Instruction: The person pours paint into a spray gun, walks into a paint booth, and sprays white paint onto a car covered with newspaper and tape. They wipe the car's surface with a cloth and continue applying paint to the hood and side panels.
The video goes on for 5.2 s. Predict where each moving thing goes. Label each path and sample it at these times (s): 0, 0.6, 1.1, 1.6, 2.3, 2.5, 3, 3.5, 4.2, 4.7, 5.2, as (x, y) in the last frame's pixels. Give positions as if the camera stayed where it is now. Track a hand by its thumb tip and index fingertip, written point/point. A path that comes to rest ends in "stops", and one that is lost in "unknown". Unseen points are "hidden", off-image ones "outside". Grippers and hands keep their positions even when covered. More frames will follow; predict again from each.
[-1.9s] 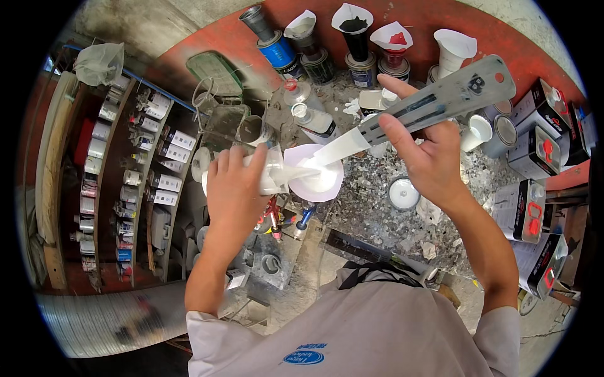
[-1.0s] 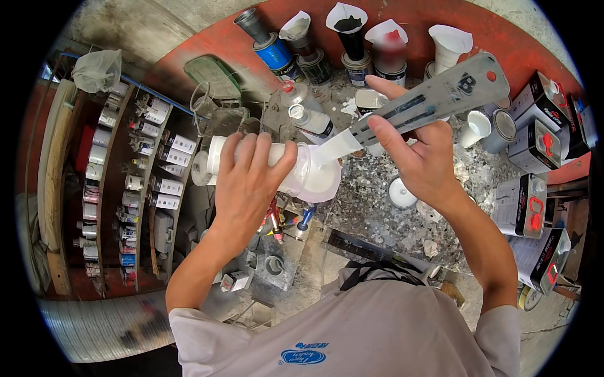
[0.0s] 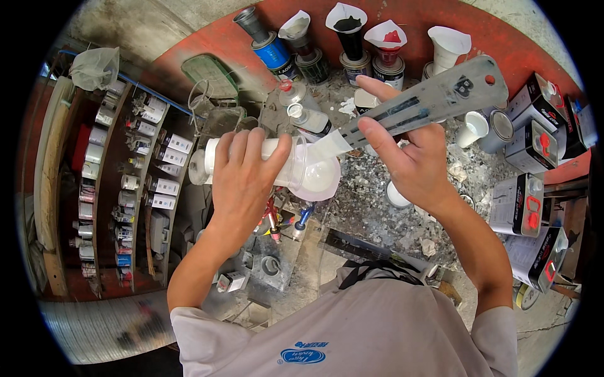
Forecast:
clear plastic mixing cup: (257, 160) (253, 177) (361, 240) (486, 210) (495, 188) stops
metal paint stirring stick: (409, 110) (400, 139) (429, 184) (538, 230) (530, 189) stops
white paper cone strainer: (315, 174) (315, 174) (315, 174) (315, 174) (315, 174) (315, 174) (315, 174) (312, 169) (305, 143) (309, 147) (302, 169)
round gray spray gun lid: (400, 193) (400, 193) (400, 193) (400, 193) (400, 193) (400, 193) (400, 193) (400, 193) (400, 193) (409, 189) (407, 209)
left hand: (262, 165)/(284, 137) (274, 189)/(241, 159) (373, 259)/(359, 226) (476, 230)/(484, 192) (489, 207)/(491, 169) (479, 206)/(475, 168) (356, 223)/(357, 223) (328, 242)/(329, 238) (371, 226)/(364, 202) (415, 201)/(399, 172) (410, 223)/(398, 193)
right hand: (369, 127)/(366, 112) (401, 132)/(405, 103) (469, 179)/(466, 166) (544, 227)/(549, 214) (542, 193)/(542, 196) (544, 208)/(543, 208) (410, 186)/(409, 182) (351, 200)/(348, 181) (353, 175)/(353, 168) (354, 180)/(352, 173) (339, 191)/(342, 186)

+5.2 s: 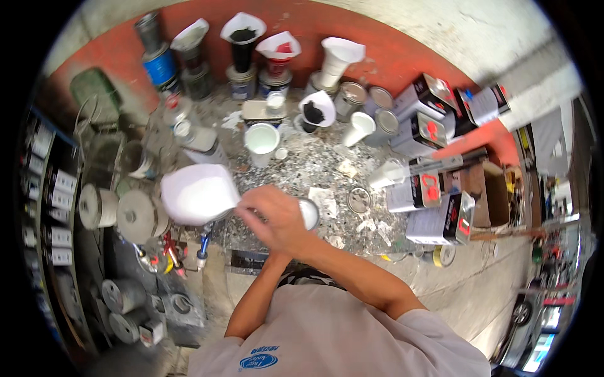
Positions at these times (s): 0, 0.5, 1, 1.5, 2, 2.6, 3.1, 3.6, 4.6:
white paper cone strainer: (199, 194) (209, 193) (414, 153) (398, 167) (398, 167) (398, 167) (398, 167) (398, 167) hidden
round gray spray gun lid: (306, 215) (304, 230) (309, 234) (322, 228) (279, 190) (216, 194) (213, 191) (215, 192) (228, 184)
blue spray gun with gray cup: (205, 241) (205, 241) (205, 241) (205, 241) (205, 241) (213, 224) (214, 221) (201, 230) (205, 235)
left hand: (311, 227)/(293, 202) (311, 248)/(296, 220) (315, 252)/(295, 215) (331, 253)/(301, 205) (296, 252)/(243, 219) (232, 233)/(207, 225) (230, 229)/(209, 221) (224, 224)/(214, 220) (232, 224)/(222, 222)
right hand: (242, 211)/(245, 205) (249, 215)/(254, 210) (413, 185)/(417, 182) (351, 216)/(326, 208) (287, 208)/(272, 160) (245, 202)/(192, 204) (246, 195)/(189, 197) (235, 209)/(191, 178) (221, 225)/(189, 175)

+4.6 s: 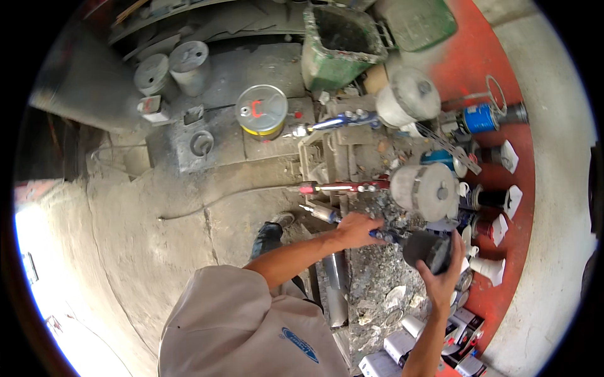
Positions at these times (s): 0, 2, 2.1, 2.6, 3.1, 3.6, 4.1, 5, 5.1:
round gray spray gun lid: (441, 254) (81, 359) hidden hidden hidden hidden hidden hidden hidden
blue spray gun with gray cup: (385, 235) (73, 341) (71, 341) hidden hidden hidden hidden hidden hidden
left hand: (384, 245)/(376, 229) (76, 345)/(78, 345) (74, 346)/(76, 344) unknown

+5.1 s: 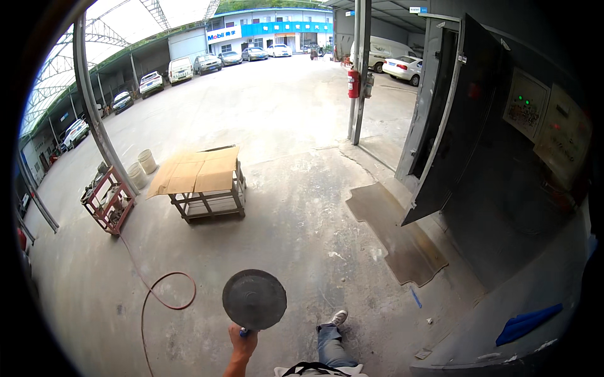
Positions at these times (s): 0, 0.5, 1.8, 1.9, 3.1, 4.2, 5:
round gray spray gun lid: (254, 299) (292, 203) (447, 145) (450, 146) (494, 124) (486, 118) (469, 117)
blue spray gun with gray cup: (245, 329) (297, 225) (436, 140) (440, 141) (487, 121) (490, 119) (476, 125)
gray metal paint booth door: (456, 124) (456, 124) (456, 124) (456, 124) (486, 107) (450, 124) (460, 137)
left hand: (257, 326)/(257, 325) (304, 223)/(304, 227) (440, 142)/(441, 141) (443, 142)/(443, 142) (487, 120)/(488, 122) (489, 118)/(490, 120) (476, 123)/(474, 125)
right hand: outside (408, 201)/(409, 202) (458, 153)/(453, 153) (460, 153)/(455, 153) (489, 141)/(487, 140) (449, 131)/(449, 133) (436, 118)/(436, 119)

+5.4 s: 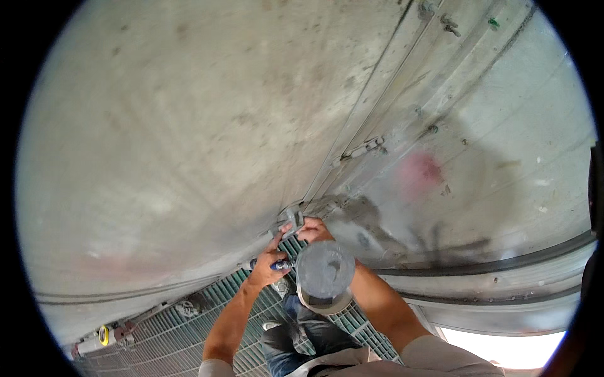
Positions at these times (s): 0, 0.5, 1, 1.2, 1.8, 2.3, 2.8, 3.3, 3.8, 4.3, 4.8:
round gray spray gun lid: (326, 270) (338, 258) (303, 174) (302, 189) (298, 187) (297, 243) (309, 213) (304, 196) (312, 209) (319, 218) (307, 244)
blue spray gun with gray cup: (284, 265) (290, 260) (277, 212) (274, 223) (270, 218) (265, 227) (269, 222) (263, 210) (268, 208) (268, 214) (263, 236)
gray metal paint booth door: (208, 141) (215, 128) (163, 125) (170, 134) (170, 140) (172, 141) (177, 137) (160, 127) (168, 128) (170, 145) (173, 150)
left hand: (287, 270)/(284, 262) (290, 265)/(288, 254) (272, 222)/(273, 212) (274, 231)/(275, 223) (274, 222)/(276, 213) (276, 223)/(276, 218) (276, 226)/(276, 213) (266, 213)/(269, 200) (267, 213)/(267, 207) (265, 219)/(267, 208) (266, 234)/(263, 229)
right hand: (298, 236)/(286, 227) (389, 169)/(382, 164) (404, 193)/(399, 188) (360, 227)/(357, 224) (274, 225)/(276, 220) (277, 226)/(275, 220) (302, 230)/(300, 221) (335, 132)/(341, 130) (360, 131)/(357, 129) (290, 183)/(276, 178) (251, 170)/(255, 182)

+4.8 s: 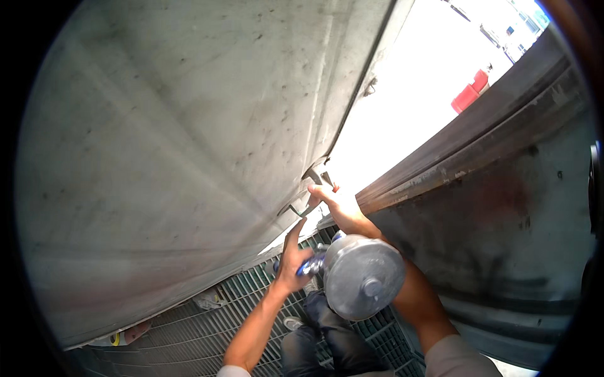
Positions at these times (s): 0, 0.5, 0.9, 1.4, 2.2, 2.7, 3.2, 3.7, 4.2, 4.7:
round gray spray gun lid: (366, 281) (336, 346) (365, 315) (377, 304) (392, 297) (392, 280) outside hidden hidden hidden
blue spray gun with gray cup: (313, 265) (300, 341) (327, 282) (336, 277) (341, 274) (337, 269) outside outside hidden hidden
gray metal paint booth door: (198, 146) (213, 137) (226, 117) (250, 107) (250, 107) (250, 107) (250, 107) hidden hidden hidden
left hand: (318, 263)/(314, 256) (315, 337)/(312, 328) (331, 289)/(327, 275) (334, 280)/(333, 270) (337, 279)/(335, 270) (332, 283)/(331, 270) outside outside outside unknown
right hand: (309, 187)/(312, 200) (329, 237)/(328, 237) (337, 249)/(331, 240) (461, 171)/(471, 160) (469, 168)/(471, 165) (444, 208)/(458, 175) outside outside outside unknown

